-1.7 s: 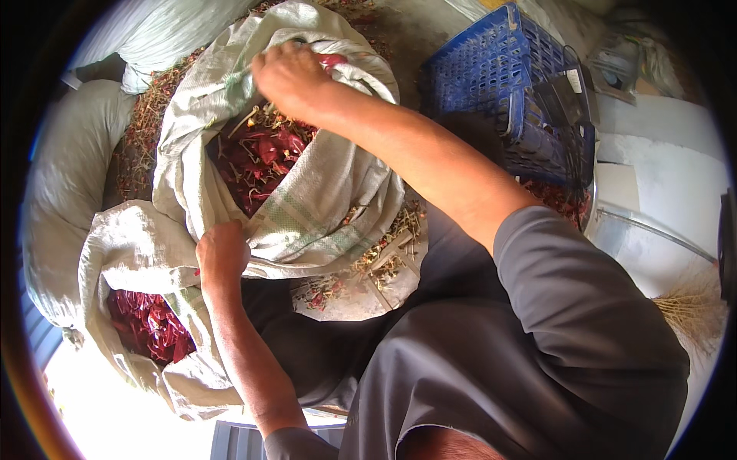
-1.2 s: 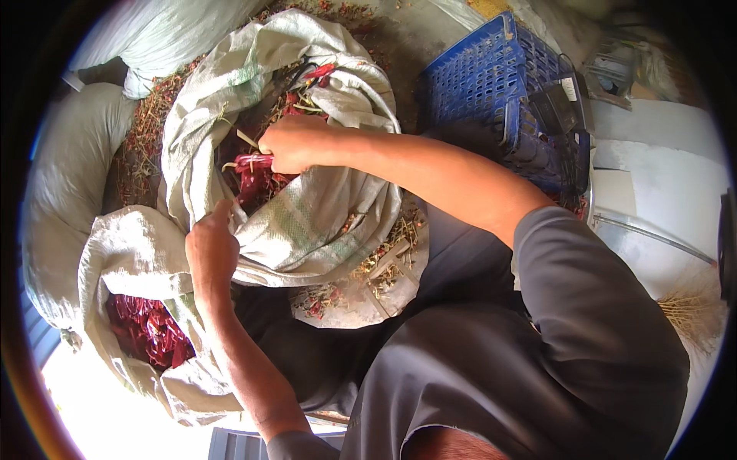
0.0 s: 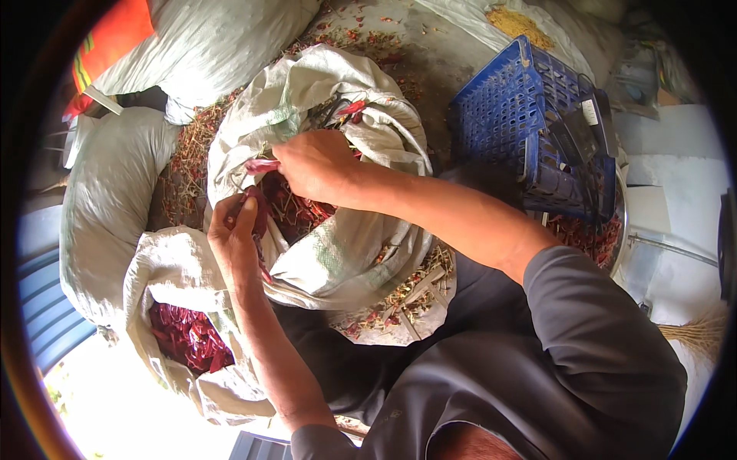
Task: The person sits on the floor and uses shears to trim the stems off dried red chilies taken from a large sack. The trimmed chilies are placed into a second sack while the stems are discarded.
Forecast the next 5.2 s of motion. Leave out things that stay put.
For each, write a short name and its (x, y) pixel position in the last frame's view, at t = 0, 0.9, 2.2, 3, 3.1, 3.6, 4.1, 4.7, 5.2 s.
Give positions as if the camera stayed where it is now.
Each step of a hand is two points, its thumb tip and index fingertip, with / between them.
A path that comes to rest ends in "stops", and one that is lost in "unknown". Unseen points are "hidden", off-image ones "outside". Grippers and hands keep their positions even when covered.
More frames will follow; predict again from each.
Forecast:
black-handled metal shears: (327, 112) hidden (332, 106) (337, 136) (337, 140) (341, 165) (273, 201) (258, 190) (247, 197)
bunch of dried red chilies: (253, 213) (258, 227) (283, 214) (251, 229) (253, 224) (253, 224) (246, 234) (239, 224) (236, 224)
left hand: (253, 200)/(250, 194) (246, 197)/(246, 194) (286, 186)/(280, 177) (250, 202)/(245, 194) (255, 193)/(249, 185) (257, 185)/(249, 175) (235, 193)/(236, 188) (214, 195)/(218, 186) (210, 196)/(211, 187)
right hand: (279, 175)/(292, 162) (267, 66)/(266, 84) (330, 132)/(328, 131) (340, 138)/(332, 129) (344, 137)/(335, 131) (326, 150)/(332, 147) (284, 185)/(273, 176) (278, 160)/(281, 158) (251, 235)/(252, 211)

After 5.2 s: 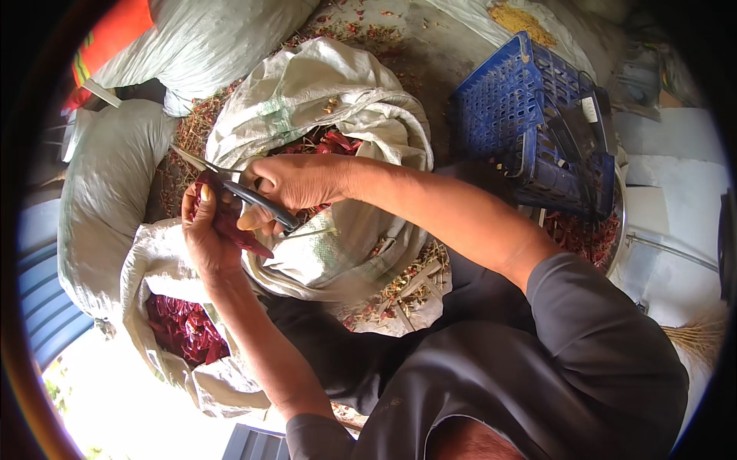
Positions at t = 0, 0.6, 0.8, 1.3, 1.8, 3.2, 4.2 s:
black-handled metal shears: (240, 191) (248, 175) (253, 182) (254, 187) (262, 190) (233, 119) (319, 115)
bunch of dried red chilies: (229, 219) (214, 222) (218, 224) (212, 229) (199, 213) (232, 233) (244, 242)
left hand: (204, 191)/(204, 181) (206, 194)/(194, 186) (204, 194)/(197, 185) (194, 205)/(188, 193) (199, 206)/(195, 193) (209, 207)/(205, 197) (245, 206)/(244, 196)
right hand: (243, 229)/(245, 205) (253, 227)/(255, 165) (263, 220)/(257, 167) (276, 210)/(269, 172) (284, 216)/(280, 178) (216, 143)/(247, 120) (282, 206)/(280, 193)

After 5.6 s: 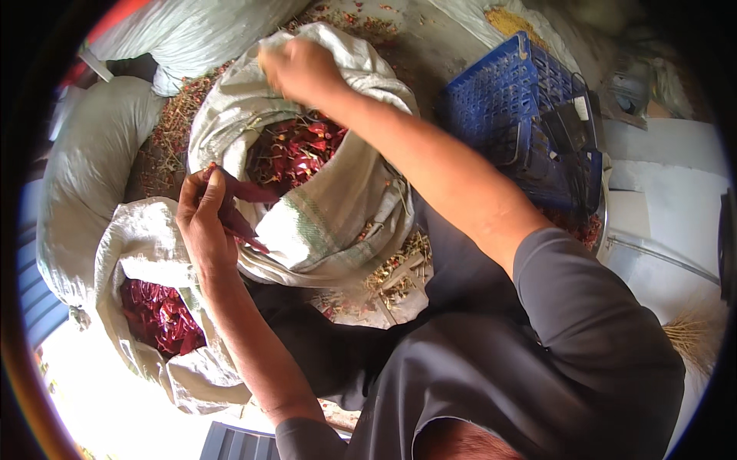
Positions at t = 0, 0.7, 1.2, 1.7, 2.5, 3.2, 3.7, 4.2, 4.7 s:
bunch of dried red chilies: (236, 205) (229, 219) (240, 208) (226, 189) (200, 209) (232, 205) (233, 190) (238, 175) (246, 200)
left hand: (215, 171)/(218, 168) (221, 167)/(220, 165) (237, 168)/(234, 156) (207, 159)/(202, 156) (178, 178)/(177, 165) (220, 158)/(230, 166) (222, 159)/(226, 154) (254, 164)/(258, 165) (216, 168)/(224, 160)
right hand: (272, 70)/(279, 83) (310, 170)/(314, 163) (253, 166)/(270, 163) (244, 173)/(248, 172) (288, 171)/(289, 172) (236, 140)/(237, 133) (234, 159)/(247, 153) (235, 155)/(265, 147) (236, 72)/(254, 104)

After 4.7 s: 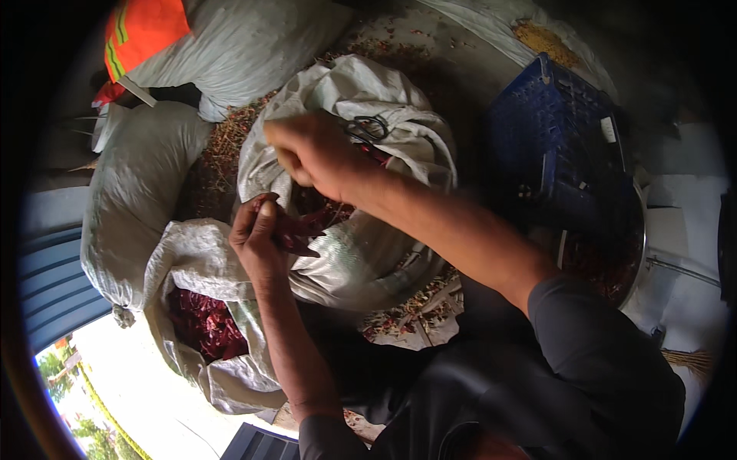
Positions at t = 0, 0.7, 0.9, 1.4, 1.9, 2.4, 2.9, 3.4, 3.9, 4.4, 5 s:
bunch of dried red chilies: (290, 232) (214, 322) stops
bunch of dried red chilies: hidden hidden hidden (308, 207) (291, 197) (293, 203) (302, 209) (310, 215) (282, 221) (288, 201) (272, 198)
left hand: (262, 205)/(269, 197) (308, 222)/(304, 209) (334, 236)/(325, 219) (300, 203)/(300, 199) (288, 191)/(290, 183) (290, 191)/(291, 185) (342, 231)/(323, 227) (292, 209)/(288, 207) (253, 218)/(254, 218) (298, 206)/(286, 188) (270, 184)/(267, 167)
right hand: (272, 126)/(291, 154) (347, 224)/(348, 219) (382, 267)/(380, 264) (359, 209)/(356, 198) (297, 185)/(318, 178) (294, 182)/(308, 178) (285, 125)/(293, 132) (341, 189)/(333, 182) (302, 225)/(288, 202) (298, 211)/(288, 192) (315, 138)/(317, 131)

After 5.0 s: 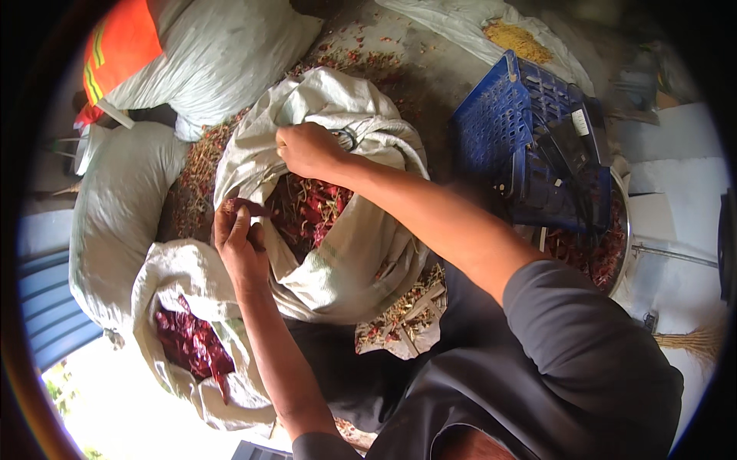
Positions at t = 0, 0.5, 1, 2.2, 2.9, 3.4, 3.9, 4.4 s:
black-handled metal shears: (342, 138) (325, 140) (320, 163) (295, 148) (290, 183) (298, 184) (294, 177) (289, 173)
bunch of dried red chilies: (246, 216) (259, 185) (257, 176) (236, 201) (254, 200) (257, 202) (259, 189) (251, 191)
left hand: (244, 203)/(241, 186) (260, 179)/(265, 174) (264, 168)/(267, 169) (225, 187)/(226, 179) (249, 190)/(250, 178) (254, 188)/(258, 183) (247, 179)/(254, 178) (224, 181)/(231, 173)
right hand: (287, 154)/(290, 146) (354, 149)/(352, 143) (338, 166)/(347, 162) (273, 180)/(273, 142) (287, 225)/(293, 173) (286, 223)/(310, 188) (271, 203)/(304, 189) (280, 204)/(283, 179)

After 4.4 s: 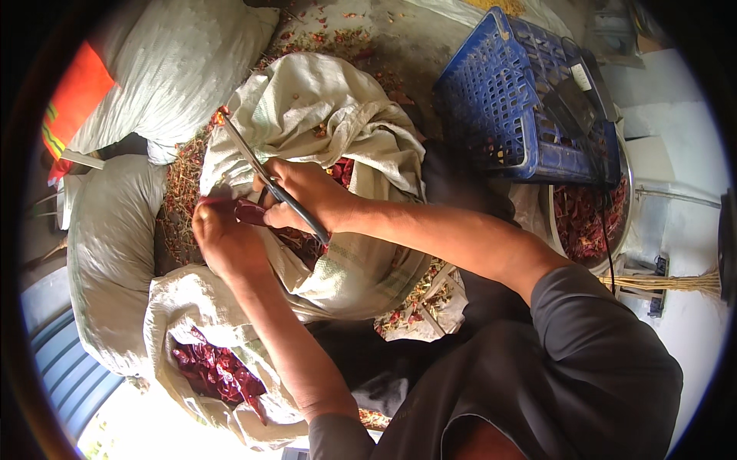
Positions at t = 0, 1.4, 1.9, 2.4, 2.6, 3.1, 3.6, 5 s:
black-handled metal shears: (274, 184) (268, 182) (275, 191) (281, 198) (279, 194) (284, 200) (284, 207) (329, 160)
bunch of dried red chilies: (236, 212) (244, 213) (239, 222) (236, 221) (234, 220) (235, 226) (239, 232) hidden
left hand: (203, 208)/(208, 196) (240, 195)/(235, 188) (234, 202)/(228, 195) (236, 205)/(223, 194) (235, 208)/(220, 192) (238, 217)/(212, 184) (245, 220)/(222, 186) (281, 402)/(274, 393)
right hand: (271, 218)/(268, 189) (279, 212)/(277, 174) (294, 222)/(280, 172) (287, 235)/(291, 197) (287, 231)/(291, 188) (289, 238)/(288, 198) (290, 240)/(293, 192) (339, 180)/(335, 152)

